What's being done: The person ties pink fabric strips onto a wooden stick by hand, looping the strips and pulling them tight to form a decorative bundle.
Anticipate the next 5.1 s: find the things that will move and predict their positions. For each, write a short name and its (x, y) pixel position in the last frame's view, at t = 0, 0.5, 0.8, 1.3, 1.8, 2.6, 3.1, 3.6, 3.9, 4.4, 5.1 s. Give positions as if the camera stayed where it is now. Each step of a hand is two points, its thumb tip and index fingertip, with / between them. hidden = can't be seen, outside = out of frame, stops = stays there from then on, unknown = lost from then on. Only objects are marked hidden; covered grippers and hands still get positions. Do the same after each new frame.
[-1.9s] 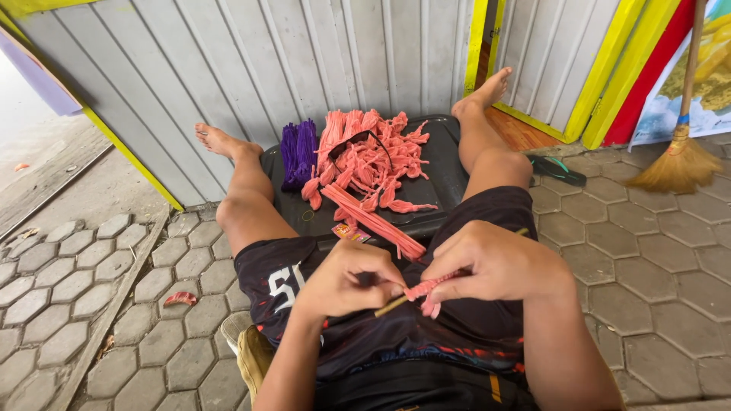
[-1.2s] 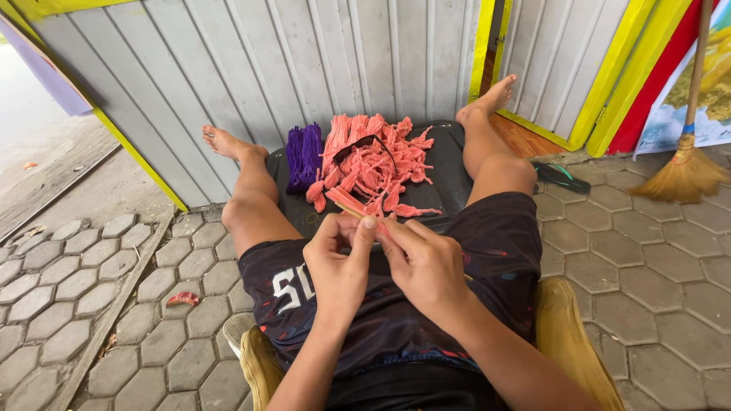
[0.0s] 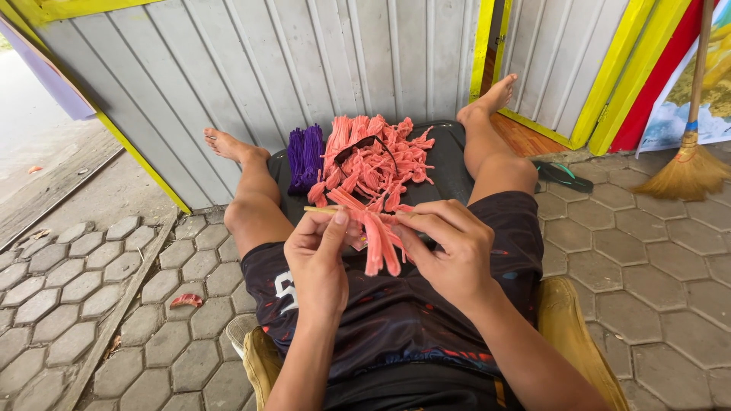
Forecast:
thin wooden stick: (386, 218) (402, 241) (418, 233) (393, 186) (404, 191) (395, 188) (369, 198) (355, 230) (353, 232) (336, 241) (328, 240)
small bundle of pink strips: (379, 241) (407, 283) (410, 277) (393, 236) (405, 239) (400, 238) (403, 230) (409, 256) (408, 243) (403, 258) (392, 238)
left hand: (343, 214)/(347, 222) (397, 243)/(391, 246) (390, 253)/(394, 245) (373, 227)/(378, 227) (387, 248)/(383, 241) (386, 243)/(375, 259) (383, 242)/(377, 257) (410, 256)/(403, 263) (400, 254)/(395, 262) (396, 262)/(395, 263) (389, 233)/(391, 235)
right hand: (398, 218)/(396, 217) (408, 235)/(403, 240) (407, 233)/(403, 243) (419, 216)/(410, 222) (427, 222)/(427, 231) (418, 213)/(420, 231) (433, 205)/(425, 213) (411, 223)/(407, 232) (411, 215)/(409, 226) (397, 220)/(402, 237) (405, 226)/(401, 234)

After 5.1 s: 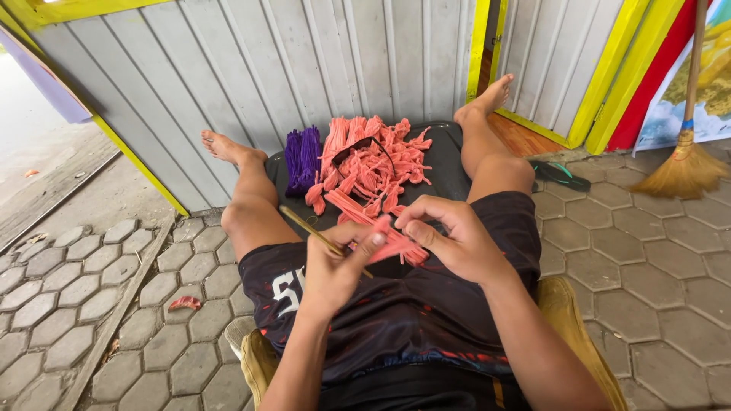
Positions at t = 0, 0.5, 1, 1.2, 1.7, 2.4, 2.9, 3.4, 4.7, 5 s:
thin wooden stick: (326, 241) (346, 227) (360, 209) (356, 206) (325, 194) (339, 193) (336, 190) (340, 191) (342, 213) (333, 231)
small bundle of pink strips: (389, 239) (396, 215) (397, 203) (396, 204) (371, 195) (383, 210) (379, 212) (380, 221) (388, 249) (392, 251)
left hand: (387, 233)/(389, 235) (387, 234)/(387, 217) (388, 230)/(381, 207) (381, 225)/(382, 216) (354, 215)/(349, 204) (365, 224)/(355, 202) (363, 229)/(344, 197) (368, 232)/(350, 200) (382, 247)/(381, 250) (393, 252)/(391, 244)
right hand: (403, 226)/(399, 234) (421, 206)/(418, 211) (426, 193)/(422, 198) (419, 202)/(418, 188) (397, 217)/(400, 220) (411, 208)/(412, 217) (403, 210)/(404, 218) (415, 211)/(410, 222) (401, 221)/(404, 239) (395, 224)/(402, 243)

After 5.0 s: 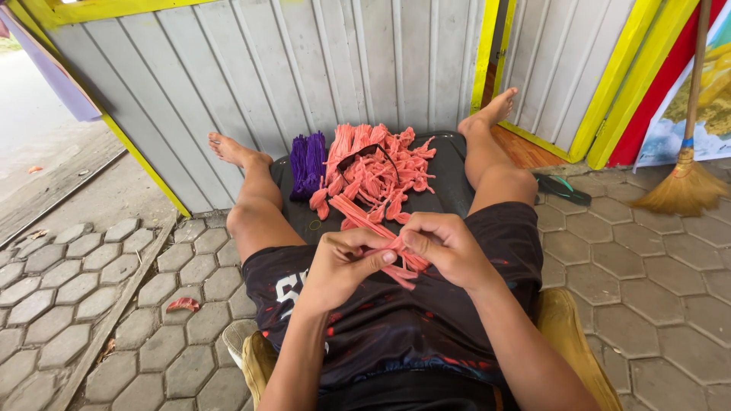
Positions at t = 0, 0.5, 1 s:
thin wooden stick: (340, 234) (321, 270) (373, 296)
small bundle of pink strips: (397, 256) (410, 286) (400, 227)
left hand: (398, 256)/(397, 249) (414, 275)/(414, 272) (394, 238)/(397, 238)
right hand: (401, 230)/(407, 248) (411, 214)/(411, 230) (414, 221)/(410, 239)

